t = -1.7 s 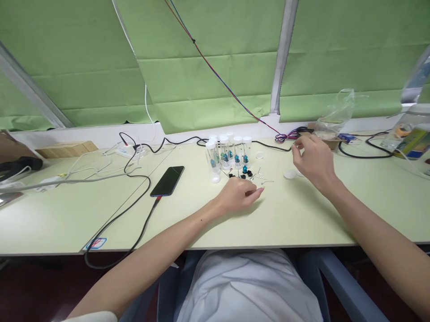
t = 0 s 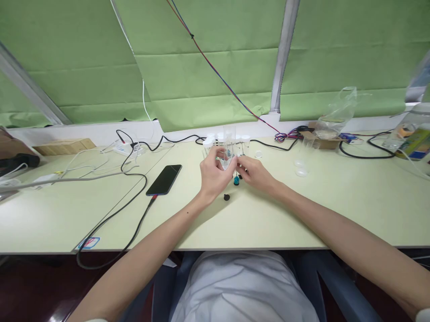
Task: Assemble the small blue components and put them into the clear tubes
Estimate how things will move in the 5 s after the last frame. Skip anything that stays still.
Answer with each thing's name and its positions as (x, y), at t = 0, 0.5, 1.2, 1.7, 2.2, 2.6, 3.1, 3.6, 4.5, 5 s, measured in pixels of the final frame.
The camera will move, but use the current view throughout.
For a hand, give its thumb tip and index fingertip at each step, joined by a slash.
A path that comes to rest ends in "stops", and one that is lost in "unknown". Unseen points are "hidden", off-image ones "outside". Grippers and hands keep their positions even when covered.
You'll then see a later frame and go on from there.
clear plastic tube: (230, 145) (233, 145) (243, 161) (245, 165) (243, 165) (239, 165) stops
small blue component: (236, 181) (237, 182) (264, 148) (259, 150) (255, 155) (247, 159) stops
left hand: (237, 158)/(228, 153) (239, 160)/(230, 154) (244, 173)/(239, 167) (246, 176)/(242, 169) (244, 173)/(241, 165) (242, 170)/(238, 162) stops
right hand: (237, 166)/(235, 170) (238, 166)/(238, 171) (279, 128)/(277, 134) (279, 127)/(278, 136) (269, 129)/(271, 140) (257, 136)/(261, 145) (255, 139)/(261, 148) (253, 141)/(261, 149) (253, 144)/(263, 148) (254, 144)/(264, 147)

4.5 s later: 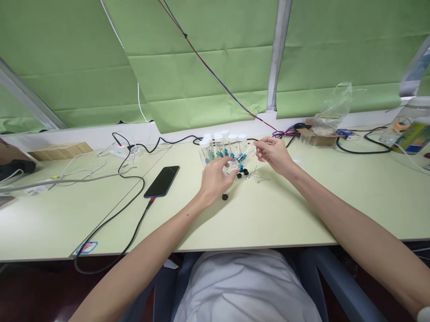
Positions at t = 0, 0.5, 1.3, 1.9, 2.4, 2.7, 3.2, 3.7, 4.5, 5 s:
small blue component: (243, 158) (242, 158) (241, 160) (239, 161) (237, 162) (237, 164) (239, 165) (238, 167) (234, 162) (236, 162)
right hand: (250, 143)/(260, 146) (251, 143)/(261, 146) (246, 145)/(256, 149) (253, 138)/(252, 146) (249, 143)/(250, 147) (247, 144)/(250, 150) (250, 140)/(254, 148) (246, 148)/(250, 151) (248, 163)/(251, 166) (260, 175)/(258, 178)

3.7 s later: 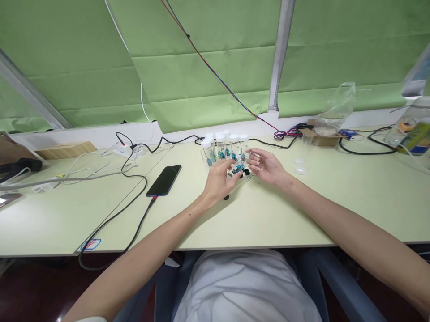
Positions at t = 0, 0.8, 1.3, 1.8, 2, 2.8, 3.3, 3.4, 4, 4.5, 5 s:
clear plastic tube: (240, 165) (235, 157) (237, 157) (237, 157) (237, 157) (240, 160) (240, 160) (240, 160) (240, 161) (240, 163) (236, 160)
right hand: (247, 148)/(251, 151) (249, 163)/(252, 166) (261, 175)/(259, 178) (261, 173)/(258, 176) (262, 171)/(257, 174) (257, 141)/(252, 145) (251, 145)/(246, 149) (251, 146)/(245, 149) (251, 144)/(254, 143) (253, 137)/(257, 144) (260, 135)/(262, 142)

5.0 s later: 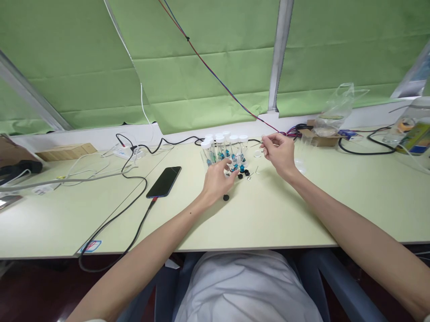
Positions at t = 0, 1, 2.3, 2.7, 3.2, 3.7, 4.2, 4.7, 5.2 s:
right hand: (260, 135)/(262, 143) (249, 176)/(251, 177) (255, 172)/(253, 174) (254, 175)/(252, 177) (251, 177)/(249, 179) (253, 174)/(249, 177) (253, 152)/(251, 155) (254, 146)/(255, 151) (253, 145)/(253, 151)

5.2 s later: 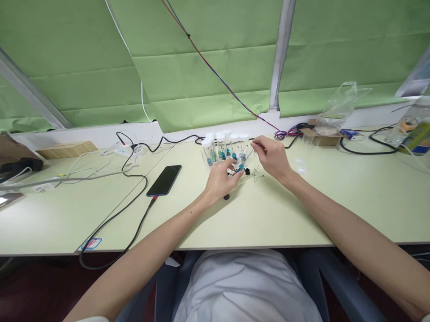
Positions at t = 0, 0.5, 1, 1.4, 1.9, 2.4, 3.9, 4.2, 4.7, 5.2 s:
white tube cap: (258, 153) (258, 153) (258, 153) (258, 153) (258, 153) (258, 153) hidden hidden (257, 153) (256, 141)
clear plastic tube: (306, 152) (306, 152) (306, 152) (306, 152) (306, 152) (304, 149) hidden (285, 150) stops
left hand: (242, 171)/(239, 165) (243, 170)/(238, 164) (243, 169)/(238, 164) (244, 170)/(240, 163) (242, 166)/(237, 161) (243, 163)/(235, 160) (245, 164)/(237, 160) (247, 163)/(238, 161) (247, 164)/(238, 161) (246, 168)/(238, 164)
right hand: (254, 144)/(254, 150) (255, 142)/(252, 146) (253, 144)/(251, 145) (254, 142)/(252, 144) (280, 129)/(276, 120) (295, 137)/(305, 123) (260, 151)/(255, 143) (252, 157)/(253, 151) (256, 159)/(253, 155) (256, 144)/(252, 138)

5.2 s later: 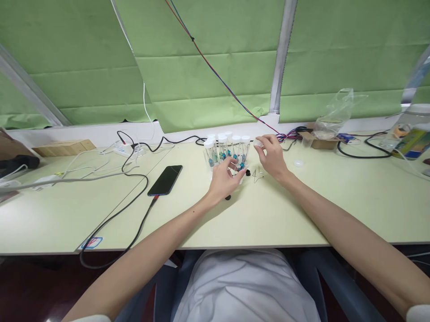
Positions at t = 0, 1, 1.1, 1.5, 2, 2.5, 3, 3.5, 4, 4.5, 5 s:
clear plastic tube: (243, 157) (244, 158) (244, 158) (244, 158) (246, 160) (247, 163) stops
white tube cap: (257, 143) (249, 144) (249, 144) (248, 145) (251, 147) (254, 149) (256, 151) (254, 153) stops
left hand: (247, 169)/(239, 165) (245, 172)/(240, 168) (245, 172)/(239, 167) (245, 171)/(240, 165) (246, 172)/(242, 167) (248, 176)/(245, 169) (248, 178)/(245, 171) stops
right hand: (257, 146)/(253, 140) (255, 150)/(248, 143) (254, 152)/(247, 143) (254, 155)/(247, 144) (250, 152)/(252, 146) (249, 149)/(247, 144) (249, 147)/(247, 147) (246, 151)/(245, 151) (248, 153)/(248, 156) stops

